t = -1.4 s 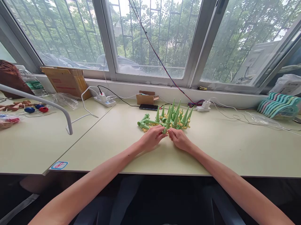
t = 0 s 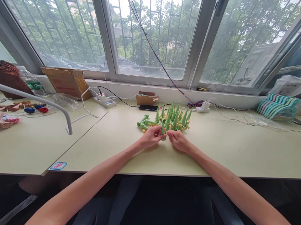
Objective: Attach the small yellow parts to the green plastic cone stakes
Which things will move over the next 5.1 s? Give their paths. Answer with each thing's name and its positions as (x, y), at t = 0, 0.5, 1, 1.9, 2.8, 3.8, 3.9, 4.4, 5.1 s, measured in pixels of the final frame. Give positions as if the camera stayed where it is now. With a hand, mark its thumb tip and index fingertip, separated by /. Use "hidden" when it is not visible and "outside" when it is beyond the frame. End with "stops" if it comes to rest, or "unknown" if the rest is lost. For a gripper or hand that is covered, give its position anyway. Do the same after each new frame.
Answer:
left hand: (168, 136)/(165, 136) (167, 138)/(163, 140) (169, 133)/(165, 134) (168, 133)/(166, 134) (166, 136)/(164, 137) (165, 134)/(163, 136) stops
right hand: (167, 132)/(172, 140) (167, 131)/(174, 141) (167, 130)/(169, 134) (167, 132)/(169, 137) (168, 131)/(172, 137) (167, 130)/(170, 137) (167, 130)/(170, 137) (166, 132)/(167, 136) (167, 131)/(167, 135)

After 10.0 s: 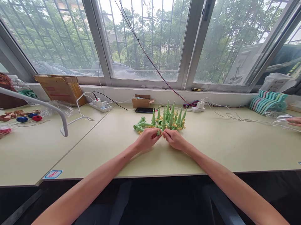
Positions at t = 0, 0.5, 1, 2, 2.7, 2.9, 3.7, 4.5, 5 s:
right hand: (163, 133)/(166, 139) (163, 133)/(166, 139) (163, 134)/(166, 139) (162, 134)/(165, 139) (162, 135)/(162, 136) stops

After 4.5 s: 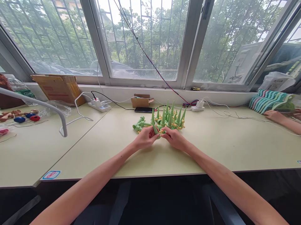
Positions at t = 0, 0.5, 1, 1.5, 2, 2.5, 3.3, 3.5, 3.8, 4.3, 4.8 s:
right hand: (162, 135)/(161, 134) (162, 135)/(161, 134) (162, 135)/(162, 135) (162, 134)/(167, 139) (163, 134)/(168, 140) (163, 133)/(165, 139) (163, 131)/(165, 138) (163, 131)/(165, 138) (163, 132)/(165, 138) (163, 132)/(166, 139) (163, 133)/(169, 140)

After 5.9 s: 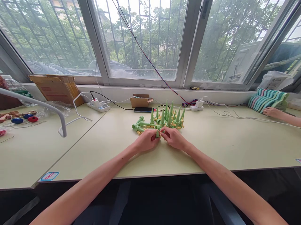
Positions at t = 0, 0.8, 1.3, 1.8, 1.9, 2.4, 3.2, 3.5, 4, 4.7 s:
left hand: (158, 138)/(157, 140) (158, 137)/(159, 139) (157, 138)/(159, 139) (158, 138)/(158, 140) (158, 138)/(158, 140) (157, 138)/(157, 140) (158, 138)/(154, 141) (158, 138)/(153, 140) (159, 137)/(153, 140) (162, 132)/(159, 134)

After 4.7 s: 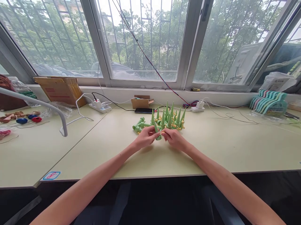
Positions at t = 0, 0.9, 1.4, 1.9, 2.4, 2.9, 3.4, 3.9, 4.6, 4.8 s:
right hand: (162, 133)/(162, 138) (164, 132)/(167, 140) (163, 132)/(167, 140) (163, 131)/(166, 138) (163, 133)/(162, 132) (163, 133)/(165, 137) (162, 134)/(169, 140) stops

